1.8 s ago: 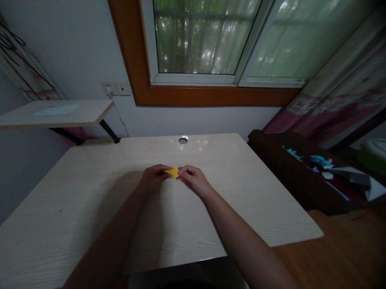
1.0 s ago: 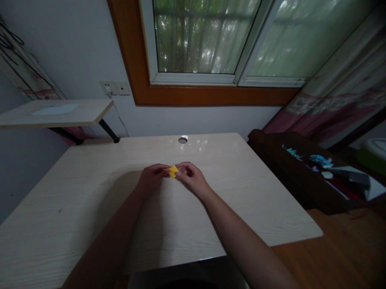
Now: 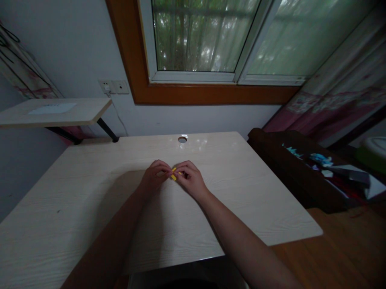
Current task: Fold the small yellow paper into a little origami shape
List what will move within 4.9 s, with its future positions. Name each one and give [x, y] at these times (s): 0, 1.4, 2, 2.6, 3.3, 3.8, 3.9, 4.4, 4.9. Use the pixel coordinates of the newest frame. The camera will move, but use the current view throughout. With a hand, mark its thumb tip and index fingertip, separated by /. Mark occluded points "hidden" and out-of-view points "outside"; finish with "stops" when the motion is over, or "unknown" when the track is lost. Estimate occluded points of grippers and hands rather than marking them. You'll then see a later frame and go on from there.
left hand: [172, 173]/[172, 173] [171, 172]/[172, 171] [169, 170]/[168, 173] [168, 168]/[168, 166] [170, 173]/[169, 176] [170, 173]/[167, 177] stops
right hand: [176, 174]/[174, 173] [177, 171]/[175, 172] [180, 169]/[179, 171] [181, 167]/[179, 169] [179, 168]/[178, 177] [176, 173]/[175, 176] [176, 173]/[175, 176] [177, 171]/[175, 177] [176, 175]/[174, 168]

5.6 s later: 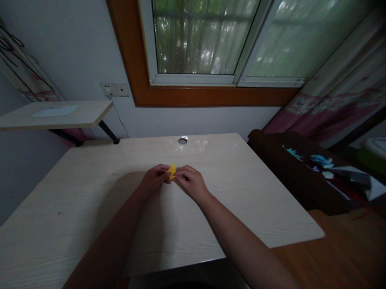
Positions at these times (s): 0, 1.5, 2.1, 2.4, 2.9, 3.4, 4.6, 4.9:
small yellow folded paper: [172, 172] [178, 169] stops
right hand: [177, 177]/[173, 177] [179, 174]/[177, 173] [180, 174]/[176, 175] [180, 174]/[177, 173] [182, 172]/[179, 172] [181, 172]/[181, 171] stops

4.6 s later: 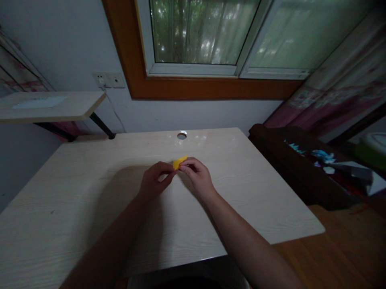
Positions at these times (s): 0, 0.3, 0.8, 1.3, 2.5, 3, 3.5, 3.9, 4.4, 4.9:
small yellow folded paper: [178, 163] [177, 163] [176, 165] [168, 158] stops
left hand: [174, 175]/[174, 172] [174, 174]/[174, 172] [173, 171]/[168, 170] [167, 164]/[168, 168] stops
right hand: [181, 167]/[181, 166] [180, 168]/[181, 166] [179, 169]/[179, 168] [172, 165]/[169, 163] [170, 160]/[170, 157] stops

